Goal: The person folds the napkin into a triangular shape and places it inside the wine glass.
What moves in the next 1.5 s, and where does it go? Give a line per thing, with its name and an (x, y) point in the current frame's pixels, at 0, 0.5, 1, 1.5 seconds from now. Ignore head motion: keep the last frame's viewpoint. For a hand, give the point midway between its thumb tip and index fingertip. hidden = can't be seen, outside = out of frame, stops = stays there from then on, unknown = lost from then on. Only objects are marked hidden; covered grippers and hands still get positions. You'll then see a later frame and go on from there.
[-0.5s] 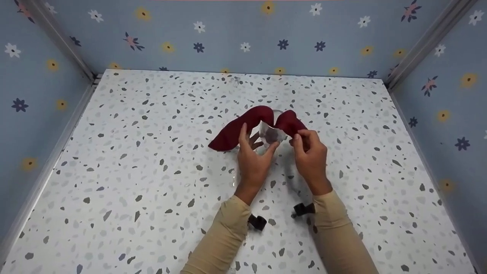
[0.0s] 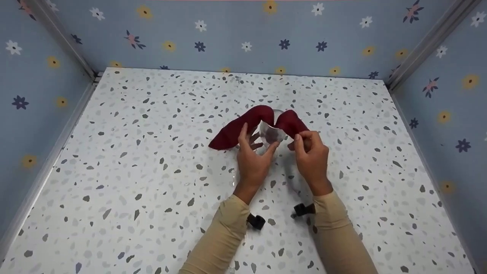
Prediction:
left hand: (257, 129) (253, 132) (248, 139) (248, 140)
right hand: (292, 133) (294, 133) (295, 140) (292, 144)

